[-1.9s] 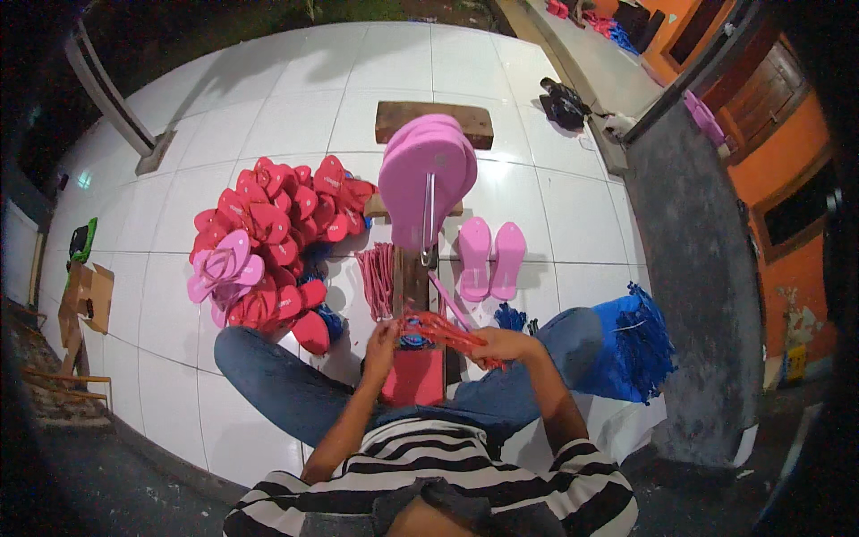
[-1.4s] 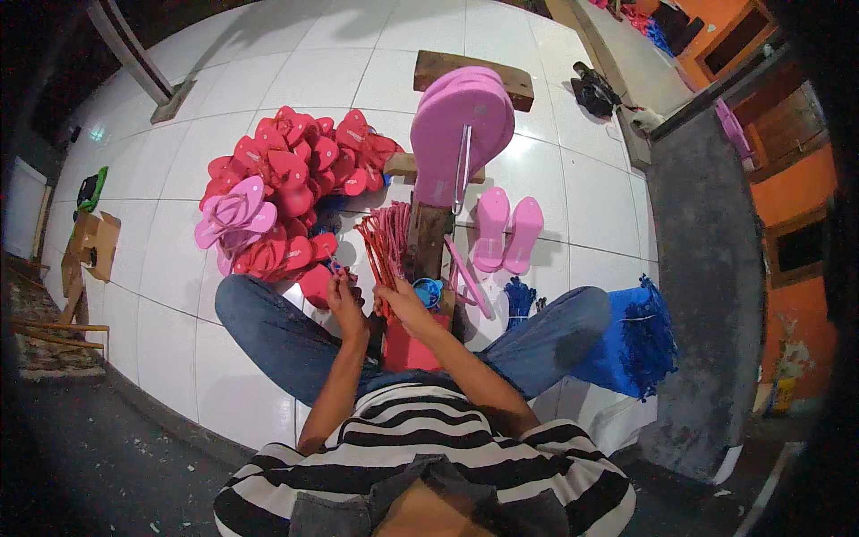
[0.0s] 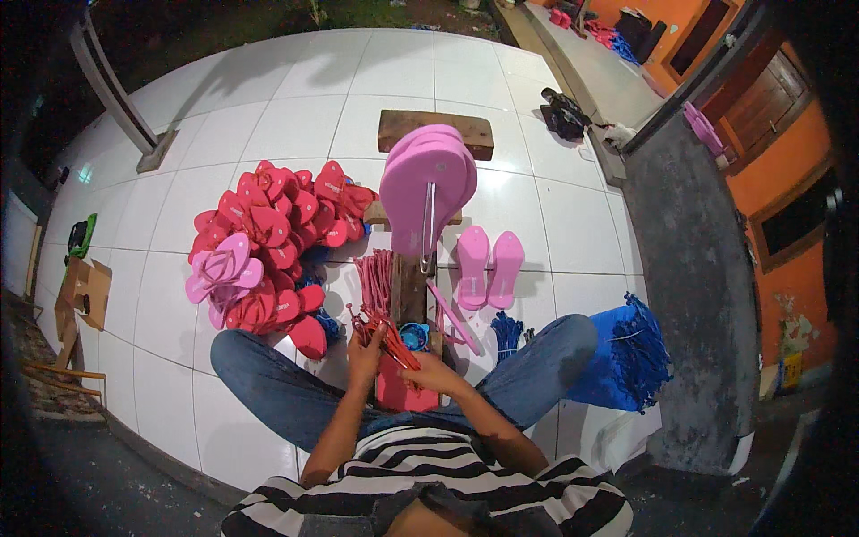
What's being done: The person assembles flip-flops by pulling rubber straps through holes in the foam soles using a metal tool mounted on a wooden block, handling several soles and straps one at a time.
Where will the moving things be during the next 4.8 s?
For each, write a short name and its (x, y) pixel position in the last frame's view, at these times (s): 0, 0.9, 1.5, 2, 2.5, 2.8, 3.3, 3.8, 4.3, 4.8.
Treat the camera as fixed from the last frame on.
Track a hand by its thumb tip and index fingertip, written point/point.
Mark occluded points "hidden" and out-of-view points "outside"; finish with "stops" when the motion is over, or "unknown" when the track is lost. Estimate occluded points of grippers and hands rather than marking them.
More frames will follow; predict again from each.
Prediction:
bundle of red straps: (392, 342) (395, 343) (399, 345) (425, 373) (424, 351) (447, 334) (428, 370) (375, 311) (342, 300) (352, 332)
pink rubber strap: (358, 324) (366, 325) (355, 328) (361, 331) (353, 332) (357, 328) (360, 328) (335, 330) (325, 334) (397, 326)
left hand: (381, 325)/(378, 326) (379, 332)/(387, 333) (363, 326)/(372, 331) (368, 325)/(373, 329) (362, 327)/(365, 328) (364, 327)/(369, 327) (368, 325)/(372, 327) (339, 326)/(339, 325) (329, 330)/(331, 326) (398, 318)/(400, 307)
right hand: (399, 374)/(397, 367) (401, 376)/(401, 372) (414, 377)/(411, 363) (454, 392)/(453, 387) (437, 375)/(441, 369) (460, 360)/(462, 354) (456, 388)/(461, 388) (383, 336)/(386, 337) (355, 318)/(365, 303) (405, 309)/(402, 300)

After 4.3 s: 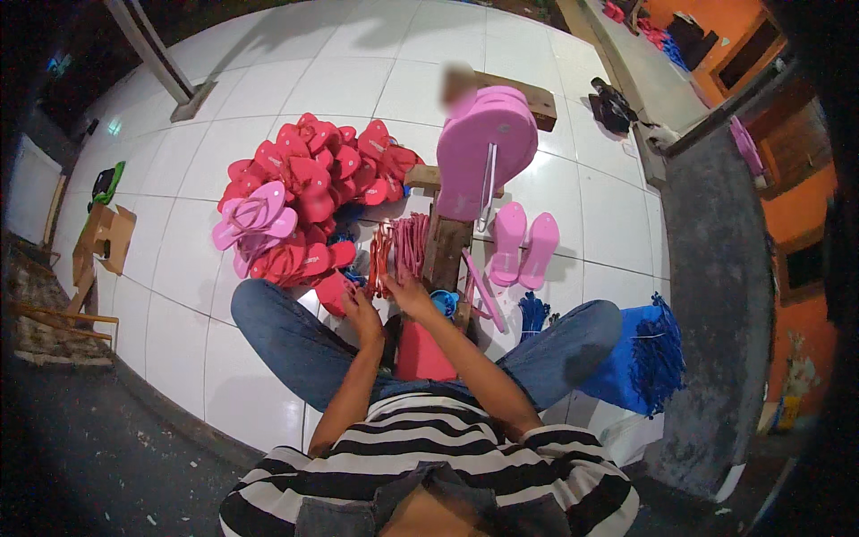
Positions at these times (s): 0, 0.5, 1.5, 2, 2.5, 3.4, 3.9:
bundle of red straps: (380, 258) (410, 240) stops
pink rubber strap: (354, 291) (432, 291) (487, 236) (515, 238) (481, 267) (432, 309) hidden
pink foam sole: (481, 157) (481, 157) (486, 153) (487, 164) (474, 216) (467, 260) (485, 273)
left hand: (359, 288)/(361, 284) (435, 283)/(437, 272) (474, 141)/(480, 97) (489, 147)/(483, 128) (472, 223)/(471, 203) (415, 276)/(398, 252) (467, 285)/(465, 259)
right hand: (387, 279)/(398, 265) (444, 274)/(441, 265) (493, 241)/(498, 224) (528, 190)/(540, 158) (503, 230)/(503, 210) (493, 284)/(457, 276) (484, 283)/(501, 263)

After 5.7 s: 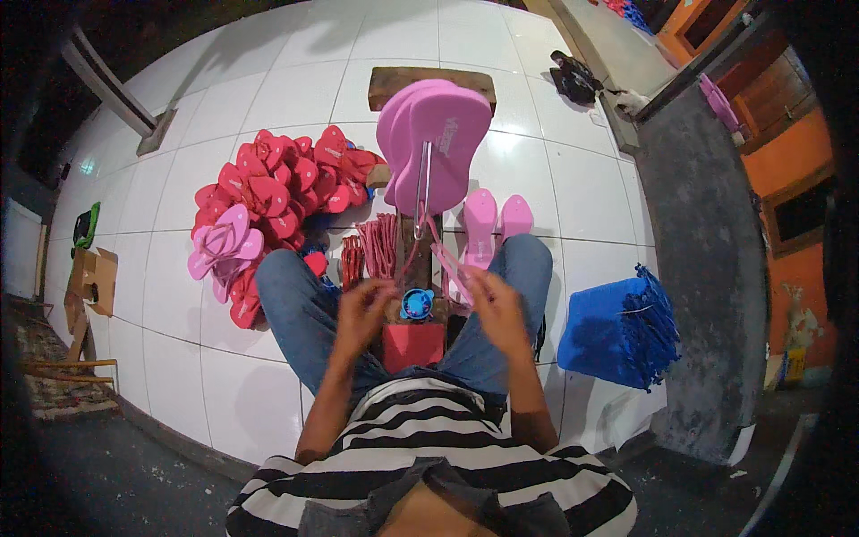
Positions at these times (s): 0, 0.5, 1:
pink rubber strap: (427, 235) (429, 256) (422, 251)
left hand: (390, 294)/(388, 282) (419, 259)/(419, 261) (415, 130)/(403, 95)
right hand: (471, 284)/(469, 269) (432, 266)/(424, 247) (432, 243)/(439, 232)

